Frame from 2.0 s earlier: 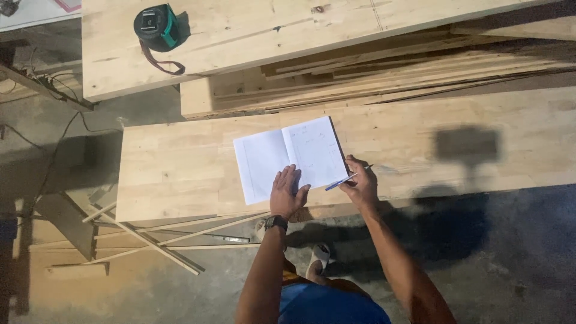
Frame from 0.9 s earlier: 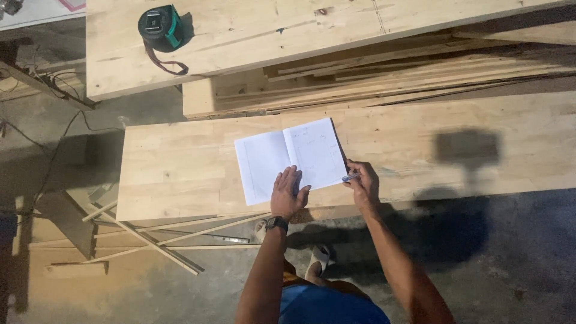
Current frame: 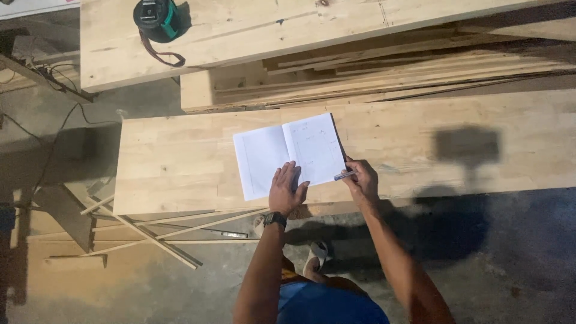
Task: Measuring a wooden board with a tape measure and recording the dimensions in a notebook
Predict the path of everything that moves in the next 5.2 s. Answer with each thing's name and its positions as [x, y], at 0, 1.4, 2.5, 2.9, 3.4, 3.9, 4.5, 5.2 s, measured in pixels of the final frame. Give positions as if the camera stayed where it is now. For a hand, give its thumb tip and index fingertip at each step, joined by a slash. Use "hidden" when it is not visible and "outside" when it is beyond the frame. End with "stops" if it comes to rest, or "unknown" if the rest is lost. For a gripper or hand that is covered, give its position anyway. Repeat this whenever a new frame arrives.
blue ballpoint pen: [345, 176] [326, 188] [326, 181] [356, 163] [341, 148] [329, 142] [330, 142] [301, 157]
left hand: [310, 183]/[299, 167] [250, 182]/[247, 186] [250, 185]/[242, 190] [249, 182]/[240, 183] [247, 182]/[238, 180] [247, 184]/[234, 164] [265, 199]/[241, 163] unknown
right hand: [341, 171]/[346, 163] [318, 186]/[337, 174] [316, 182]/[332, 175] [338, 155]/[331, 150] [328, 136]/[324, 131] [323, 139]/[321, 138] [324, 139]/[323, 138] [295, 175]/[293, 162]

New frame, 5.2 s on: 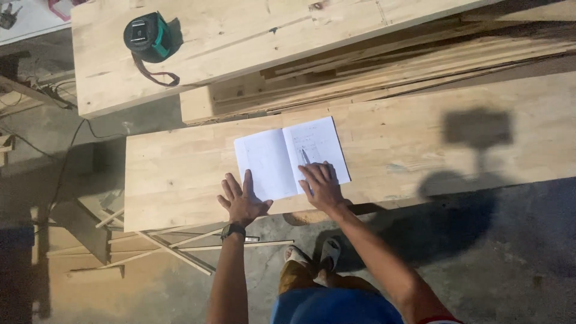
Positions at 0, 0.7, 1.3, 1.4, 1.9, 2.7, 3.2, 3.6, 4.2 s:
blue ballpoint pen: [307, 161] [327, 147] [319, 148] [316, 148] [306, 150] [313, 148] [316, 151] [305, 153] [319, 154]
right hand: [301, 179]/[298, 166] [314, 158]/[319, 144] [313, 157]/[314, 146] [311, 158]/[313, 147] [303, 166]/[305, 151] [305, 163]/[310, 147] [309, 158]/[316, 146] [302, 166]/[304, 152] [313, 158]/[318, 148]

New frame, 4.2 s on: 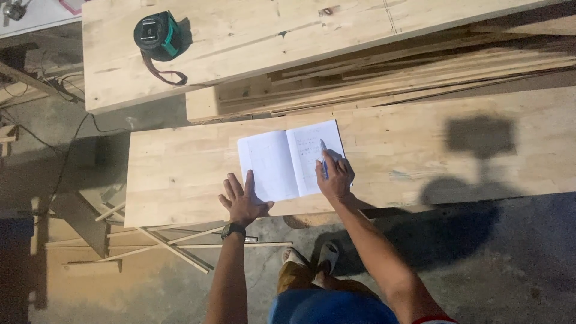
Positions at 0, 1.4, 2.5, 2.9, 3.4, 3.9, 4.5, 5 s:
blue ballpoint pen: [324, 157] [340, 125] [344, 127] [341, 126] [341, 133] [347, 132] stops
right hand: [317, 161]/[322, 151] [328, 123]/[327, 124] [336, 121]/[334, 123] [334, 119]/[332, 122] [333, 124]/[331, 129] [337, 125]/[337, 129] stops

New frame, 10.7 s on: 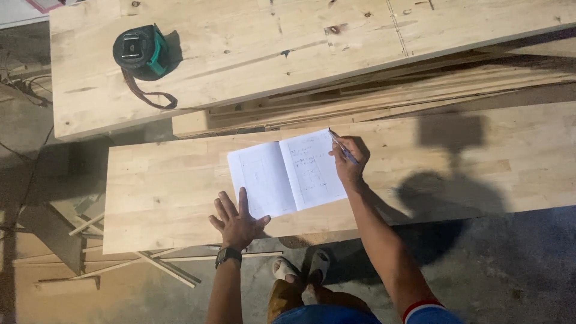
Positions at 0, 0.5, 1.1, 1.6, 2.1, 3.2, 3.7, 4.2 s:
right hand: [332, 143]/[333, 144] [334, 142]/[334, 143] [334, 142]/[334, 142] [342, 146]/[343, 150] [345, 147]/[344, 151] [334, 141]/[337, 143] [337, 149]/[339, 151] [340, 149]/[339, 154]

